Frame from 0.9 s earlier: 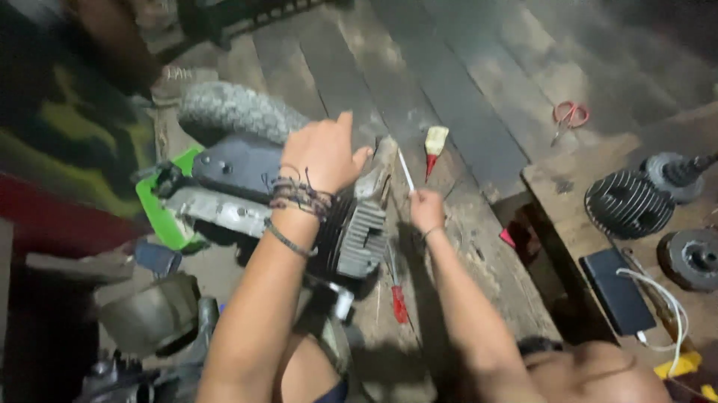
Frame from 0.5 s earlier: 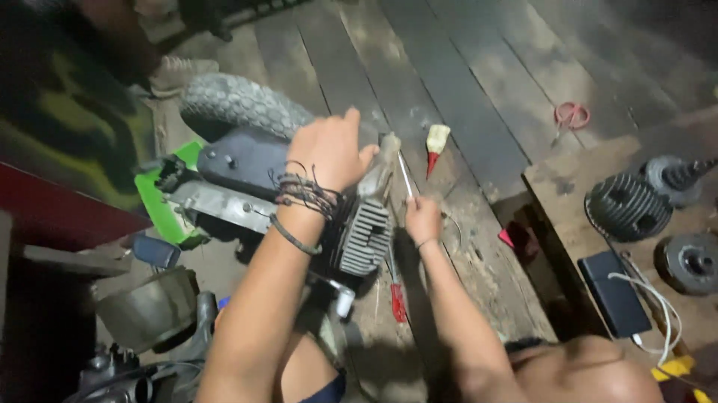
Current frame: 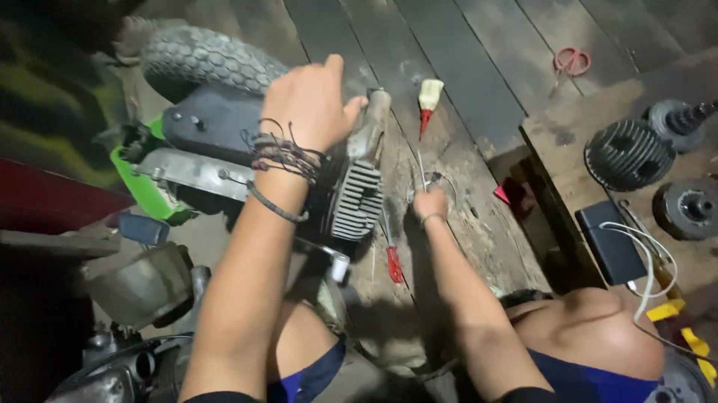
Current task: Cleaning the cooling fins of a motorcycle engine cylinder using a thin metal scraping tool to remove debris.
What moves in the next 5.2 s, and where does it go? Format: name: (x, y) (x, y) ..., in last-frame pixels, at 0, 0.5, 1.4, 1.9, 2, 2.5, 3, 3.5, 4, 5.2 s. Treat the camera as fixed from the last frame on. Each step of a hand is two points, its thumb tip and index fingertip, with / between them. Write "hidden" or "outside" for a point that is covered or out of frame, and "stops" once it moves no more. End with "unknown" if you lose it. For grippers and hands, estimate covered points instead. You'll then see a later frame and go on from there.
thin metal scraping rod: (423, 178) (441, 230) stops
wire brush with red handle: (389, 241) (389, 241) (412, 194) (387, 195) (400, 199) (395, 179) (386, 183) (396, 176) (390, 181) (432, 136)
right hand: (420, 188)/(422, 196) (399, 243)/(414, 254) (402, 205)/(390, 216) (384, 205)/(376, 222) (394, 206)/(383, 221) (391, 190)/(380, 207) (382, 195)/(378, 215) (392, 186)/(384, 204) (389, 191)/(384, 210) (432, 145)/(430, 148)

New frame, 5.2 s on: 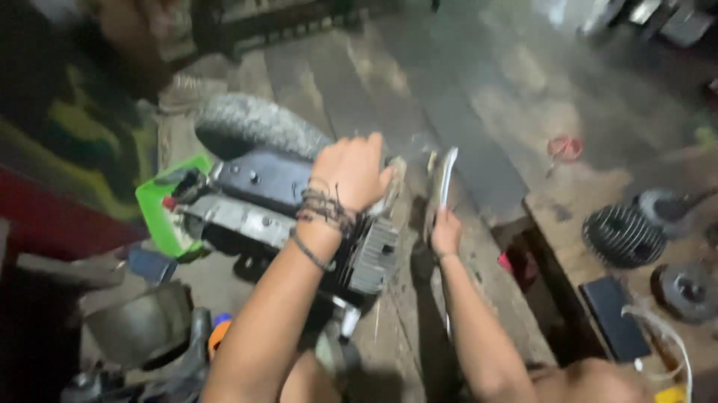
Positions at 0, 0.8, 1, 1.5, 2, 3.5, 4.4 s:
wire brush with red handle: (443, 198) (437, 192) (422, 216) (449, 158) (430, 171) (465, 175) (452, 213)
scooter engine with finned cylinder and wheel: (289, 215) (288, 214) (287, 214) (287, 212) (289, 209) (281, 236) (281, 236)
left hand: (393, 171)/(372, 155) (393, 169)/(371, 151) (391, 169)/(368, 151) (393, 170)/(372, 151) (392, 169)/(371, 149) (307, 186)/(297, 160) (216, 248)/(215, 236)
right hand: (443, 206)/(439, 208) (436, 203)/(427, 214) (423, 223)/(421, 234) (448, 172)/(445, 181) (424, 183)/(436, 197) (461, 191)/(475, 202) (497, 191)/(494, 185)

